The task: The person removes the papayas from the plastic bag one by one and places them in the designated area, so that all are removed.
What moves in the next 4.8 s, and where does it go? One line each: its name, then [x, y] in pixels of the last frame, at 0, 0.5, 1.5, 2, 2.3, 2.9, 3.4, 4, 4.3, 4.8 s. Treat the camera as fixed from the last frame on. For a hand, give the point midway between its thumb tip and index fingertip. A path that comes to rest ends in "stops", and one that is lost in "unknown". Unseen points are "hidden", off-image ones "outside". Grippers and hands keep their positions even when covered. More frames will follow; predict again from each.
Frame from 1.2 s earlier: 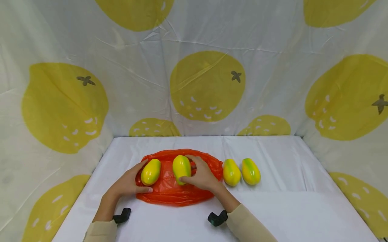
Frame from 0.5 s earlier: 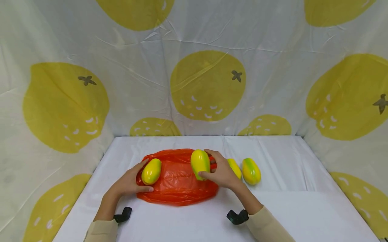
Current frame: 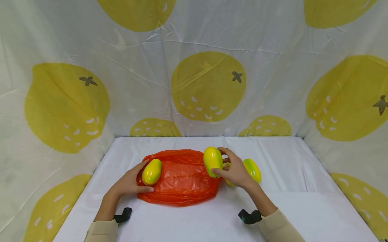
large yellow-green papaya: [213, 162] [226, 159] [249, 158] [263, 160] [268, 161] [271, 165] [270, 168] [267, 171] stops
right hand: [211, 159] [224, 157] [248, 155] [261, 156] [266, 157] [270, 161] [268, 165] [266, 167] stops

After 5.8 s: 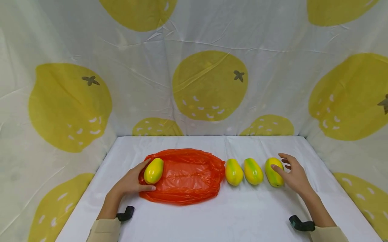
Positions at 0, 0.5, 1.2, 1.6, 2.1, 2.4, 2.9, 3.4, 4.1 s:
right hand: [272, 160] [271, 157] [260, 154] [247, 154] [235, 153] [229, 154] [221, 154] [212, 155] [200, 158]

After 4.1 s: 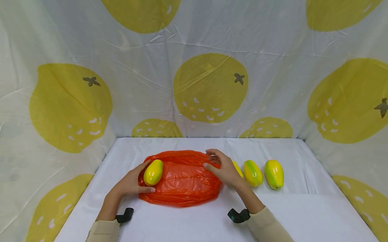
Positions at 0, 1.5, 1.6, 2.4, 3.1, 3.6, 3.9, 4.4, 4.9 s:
yellow papaya: [153, 173] [153, 173] [153, 173] [153, 173] [153, 173] [155, 172] [158, 170] [162, 168] [172, 165]
right hand: [201, 159] [168, 167] [167, 167] [157, 170] [149, 171] [149, 172] [152, 171] [156, 168] [166, 165]

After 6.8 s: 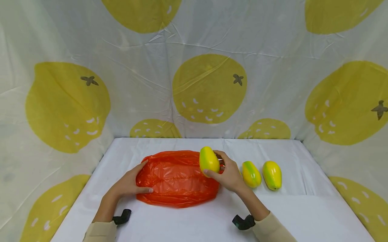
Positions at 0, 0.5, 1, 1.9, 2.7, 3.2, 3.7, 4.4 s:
yellow papaya: [209, 161] [219, 158] [230, 157] [247, 156] [264, 157] [271, 160] [283, 161] [289, 167]
right hand: [204, 161] [215, 158] [225, 156] [243, 156] [261, 156] [268, 158] [280, 160] [287, 166]

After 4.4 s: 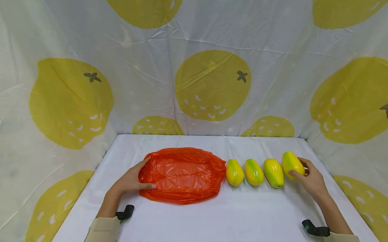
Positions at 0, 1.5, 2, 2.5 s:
yellow papaya: [293, 165] [286, 170] stops

